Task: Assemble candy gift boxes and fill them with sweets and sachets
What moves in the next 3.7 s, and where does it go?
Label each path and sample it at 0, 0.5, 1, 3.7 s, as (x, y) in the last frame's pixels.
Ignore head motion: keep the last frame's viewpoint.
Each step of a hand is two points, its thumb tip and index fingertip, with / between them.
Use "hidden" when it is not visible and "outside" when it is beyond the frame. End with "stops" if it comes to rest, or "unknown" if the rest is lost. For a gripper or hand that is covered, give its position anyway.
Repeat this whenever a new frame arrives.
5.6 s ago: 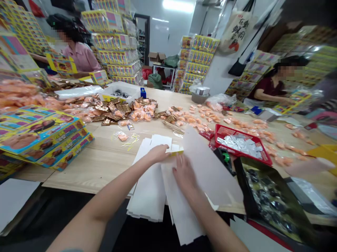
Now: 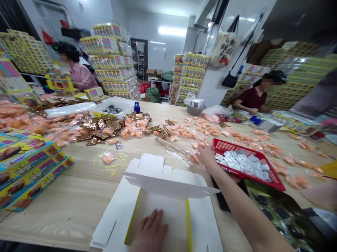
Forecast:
yellow printed candy gift box: (163, 213) (163, 215) (170, 223) (165, 207)
left hand: outside/(168, 228) outside/(168, 226) (146, 238)/(148, 227) outside
right hand: (198, 153)/(198, 149) (198, 146)/(196, 146) outside (189, 243)/(185, 235)

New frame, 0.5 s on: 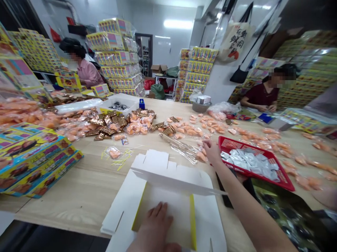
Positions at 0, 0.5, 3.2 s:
yellow printed candy gift box: (167, 209) (175, 217) (170, 201)
left hand: (178, 251)/(172, 219) (152, 229)/(154, 219) (147, 247)/(166, 247)
right hand: (203, 143)/(201, 144) outside (194, 236)/(189, 229)

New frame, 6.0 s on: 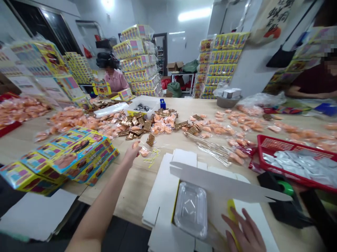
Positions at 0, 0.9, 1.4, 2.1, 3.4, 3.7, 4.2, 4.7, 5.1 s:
yellow printed candy gift box: (208, 206) (209, 214) (206, 211) (210, 212) (210, 204) (211, 217) (207, 209) (209, 211) (210, 212)
wrapped orange candy: (137, 146) (222, 241) (220, 239) (218, 239) (191, 222) (193, 226) hidden hidden hidden
gold-brown foil sachet: (151, 140) (151, 140) (151, 140) (152, 142) (193, 198) (190, 201) (191, 201) stops
left hand: (143, 147)/(141, 142) (205, 248)/(200, 222) (204, 248)/(199, 221) (153, 145)/(152, 145) (189, 220)/(196, 197) (201, 240)/(202, 209) (187, 213)/(197, 208) unknown
right hand: (229, 234)/(224, 219) (225, 221)/(218, 204) (263, 241)/(250, 230) (231, 239)/(212, 228) (194, 224)/(187, 203) (286, 226)/(272, 214) (235, 144)/(234, 141) (253, 142)/(246, 137) (228, 151)/(224, 150)

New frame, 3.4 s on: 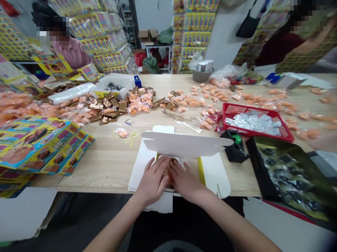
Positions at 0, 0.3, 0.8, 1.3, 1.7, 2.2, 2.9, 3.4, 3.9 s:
yellow printed candy gift box: (182, 162) (183, 171) (181, 167) (182, 168) (183, 168) (182, 164) (185, 168) (184, 166) (181, 164)
foil tray: (168, 168) (169, 174) (168, 174) (168, 174) (168, 174) (168, 170) (174, 173) (170, 173) (166, 172)
wrapped orange candy: (170, 179) (170, 181) hidden hidden hidden hidden (173, 175) (167, 170) (167, 174)
clear packet of orange candies: hidden hidden hidden hidden hidden (201, 119) (249, 183) (200, 172) (190, 182)
left hand: (166, 177)/(170, 160) (176, 189)/(177, 168) (166, 174)/(174, 169) unknown
right hand: (172, 180)/(166, 167) (229, 161)/(222, 156) (205, 115)/(204, 112) (218, 110)/(214, 108) (199, 121)/(196, 121) (193, 113)/(194, 117) (264, 194)/(249, 191) (204, 178)/(199, 176) (196, 180)/(192, 164)

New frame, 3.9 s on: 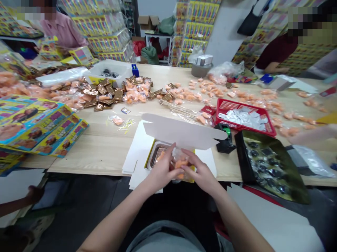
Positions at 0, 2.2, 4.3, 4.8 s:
left hand: (178, 166)/(171, 143) (169, 167)/(167, 152) unknown
right hand: (187, 162)/(184, 149) (194, 166)/(194, 161) (246, 118)/(245, 120) (221, 111)/(223, 110)

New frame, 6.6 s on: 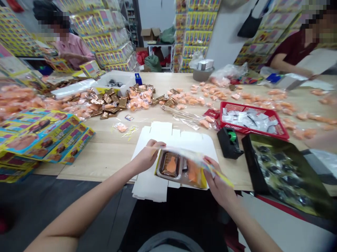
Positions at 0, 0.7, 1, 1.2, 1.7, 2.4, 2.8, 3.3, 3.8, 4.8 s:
yellow printed candy gift box: (183, 165) (180, 169) (180, 184) (183, 176) (185, 177) (183, 195) (184, 162) (187, 156) (184, 158) (183, 163)
left hand: (158, 152)/(164, 146) (160, 159)/(164, 149) (159, 188)/(163, 165) (161, 180)/(163, 157) (163, 172)/(167, 153) (159, 190)/(169, 174) (169, 166)/(167, 150) (170, 164)/(167, 148) (159, 146)/(162, 145) (172, 181)/(173, 160)
right hand: (205, 170)/(204, 159) (201, 182)/(203, 164) (199, 194)/(203, 172) (206, 195)/(208, 179) (181, 208)/(177, 188) (209, 210)/(203, 194) (208, 170)/(204, 156) (210, 146)/(211, 148) (204, 163)/(209, 149) (205, 153)/(204, 145)

